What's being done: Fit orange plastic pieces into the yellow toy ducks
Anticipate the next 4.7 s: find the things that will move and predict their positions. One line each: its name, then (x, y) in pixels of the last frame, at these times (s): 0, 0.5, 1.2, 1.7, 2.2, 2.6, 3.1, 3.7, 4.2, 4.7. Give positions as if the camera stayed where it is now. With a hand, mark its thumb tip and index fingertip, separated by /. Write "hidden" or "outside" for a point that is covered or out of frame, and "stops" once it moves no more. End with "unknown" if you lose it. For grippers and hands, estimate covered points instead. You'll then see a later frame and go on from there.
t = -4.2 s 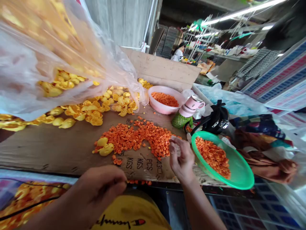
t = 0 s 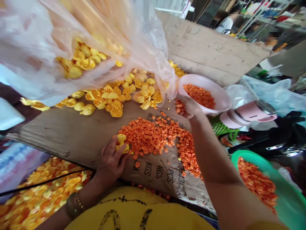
yellow toy duck: (122, 143) (118, 134) (119, 158) (137, 175) (140, 164) (138, 191) (128, 201) (134, 182) (134, 175) (138, 178)
small orange plastic piece: hidden hidden hidden hidden hidden hidden hidden hidden (152, 178) (148, 187)
left hand: (125, 155)/(126, 146) (120, 142)/(118, 136) (111, 160)/(117, 155) (135, 163)/(139, 170) (136, 159)/(144, 161) (135, 193)/(144, 181) (120, 214)/(139, 184) (140, 181)/(143, 176) (144, 172)/(140, 170) (143, 167)/(142, 169)

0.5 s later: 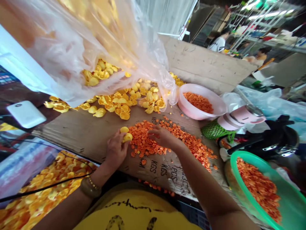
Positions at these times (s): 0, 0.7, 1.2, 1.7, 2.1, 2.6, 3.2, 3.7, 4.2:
yellow toy duck: (126, 134) (128, 154) (145, 169) (147, 161) (146, 184) (138, 189) (142, 174) (142, 169) (146, 171)
small orange plastic piece: hidden hidden hidden hidden hidden hidden hidden (159, 170) (155, 177)
left hand: (128, 141)/(127, 135) (124, 152)/(128, 149) (143, 157)/(146, 164) (144, 155)/(151, 158) (144, 182)/(152, 174) (134, 194)/(148, 174) (149, 171)/(150, 167) (151, 165)/(148, 163) (150, 161)/(150, 163)
right hand: (150, 137)/(146, 135) (143, 154)/(145, 158) (184, 146)/(181, 141) (194, 140)/(192, 145) (178, 147)/(178, 145) (166, 155)/(164, 154) (164, 154)/(164, 154) (163, 169)/(162, 166) (161, 179)/(159, 178)

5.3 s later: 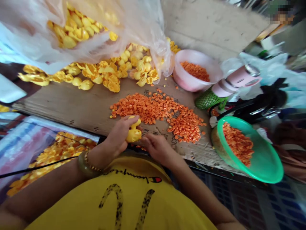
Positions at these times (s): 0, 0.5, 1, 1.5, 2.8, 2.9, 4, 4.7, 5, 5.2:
yellow toy duck: (134, 132) (142, 136) (141, 135) (140, 137) (139, 137) (138, 138) (140, 139) (137, 137) (139, 135) (140, 134)
left hand: (139, 117)/(139, 118) (152, 124)/(148, 126) (144, 124)/(145, 125) (143, 126)/(148, 130) (140, 127)/(145, 131) (140, 127)/(145, 131) (143, 128)/(145, 131) (139, 126)/(142, 130) (139, 125)/(144, 128) (138, 125)/(144, 126)
right hand: (144, 137)/(146, 147) (142, 146)/(146, 155) (172, 128)/(172, 127) (168, 128)/(166, 127) (159, 121)/(157, 121) (159, 121)/(157, 122) (149, 140)/(145, 143) (147, 139)/(144, 141) (142, 143)/(142, 148) (141, 142)/(144, 150)

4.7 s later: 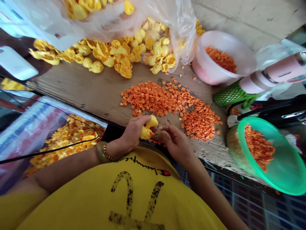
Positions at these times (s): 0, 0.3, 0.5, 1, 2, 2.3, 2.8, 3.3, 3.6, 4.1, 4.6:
yellow toy duck: hidden hidden hidden hidden (151, 89) (145, 116) (145, 125) stops
small orange plastic piece: hidden hidden hidden hidden hidden hidden (163, 117) (153, 130) hidden hidden hidden
left hand: (152, 118)/(154, 122) (154, 117)/(157, 120) (153, 116)/(158, 118) (148, 117)/(155, 118) (156, 94)/(155, 93) (154, 107)/(146, 106) (147, 111)/(153, 115) (149, 112)/(151, 118) (149, 112)/(149, 117) (150, 113)/(147, 117) (150, 109)/(149, 113)
right hand: (159, 133)/(156, 134) (154, 136)/(152, 141) (153, 135)/(156, 143) (145, 131)/(147, 142) (153, 100)/(155, 88) (168, 115)/(166, 111) (164, 119)/(165, 119) (157, 132)/(154, 134) (155, 133)/(152, 137) (151, 131)/(147, 136) (154, 128)/(156, 140)

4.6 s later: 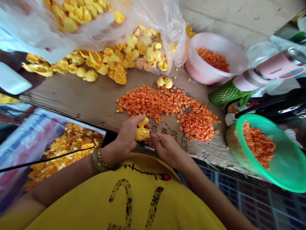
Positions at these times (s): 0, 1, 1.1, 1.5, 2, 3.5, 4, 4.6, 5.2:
yellow toy duck: (142, 130) (149, 134) (148, 134) (147, 137) (147, 140) hidden hidden hidden hidden
yellow toy duck: (164, 82) (164, 82) (164, 82) (164, 82) (164, 82) (163, 80) (156, 104) (137, 129) (142, 129)
small orange plastic piece: hidden hidden hidden hidden hidden hidden hidden (156, 124) (151, 132)
left hand: (147, 116)/(147, 120) (151, 121)/(155, 124) (150, 121)/(155, 125) (151, 124)/(153, 128) (152, 127)/(151, 131) (87, 156)/(90, 150) (162, 108)/(159, 98) (138, 116)/(144, 114) (142, 116)/(145, 119)
right hand: (152, 134)/(155, 147) (181, 128)/(180, 130) (182, 127)/(181, 128) (156, 134)/(158, 134) (153, 141)/(147, 144) (162, 84)/(162, 77) (154, 110)/(158, 99) (164, 119)/(160, 117) (155, 130)/(152, 132)

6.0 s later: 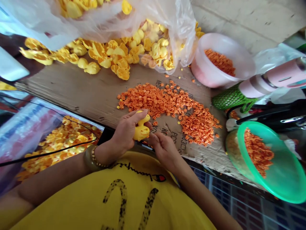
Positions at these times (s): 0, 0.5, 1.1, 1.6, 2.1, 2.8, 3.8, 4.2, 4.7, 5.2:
yellow toy duck: (142, 128) (159, 130) (159, 131) (148, 142) (147, 143) (147, 126) hidden hidden hidden hidden
yellow toy duck: hidden hidden hidden hidden hidden hidden (123, 67) (130, 106) (128, 123) (143, 135)
small orange plastic piece: hidden hidden (187, 137) (159, 142) (152, 142) hidden hidden hidden hidden hidden
small orange plastic piece: hidden hidden hidden hidden hidden hidden hidden (139, 119) (150, 124) (158, 128)
left hand: (147, 113)/(149, 112) (154, 116)/(154, 117) (154, 122)/(153, 122) (151, 125)/(155, 130) (153, 127)/(151, 131) (152, 124)/(154, 126) (103, 138)/(106, 139) (129, 92)/(131, 96) (136, 115)/(129, 111) (153, 126)/(150, 123)
right hand: (148, 136)/(152, 147) (150, 140)/(151, 151) (192, 141)/(190, 140) (165, 141)/(162, 141) (159, 143)/(153, 144) (150, 142)/(149, 150) (121, 73)/(121, 66) (137, 110)/(136, 102) (148, 123)/(143, 119) (161, 128)/(159, 124)

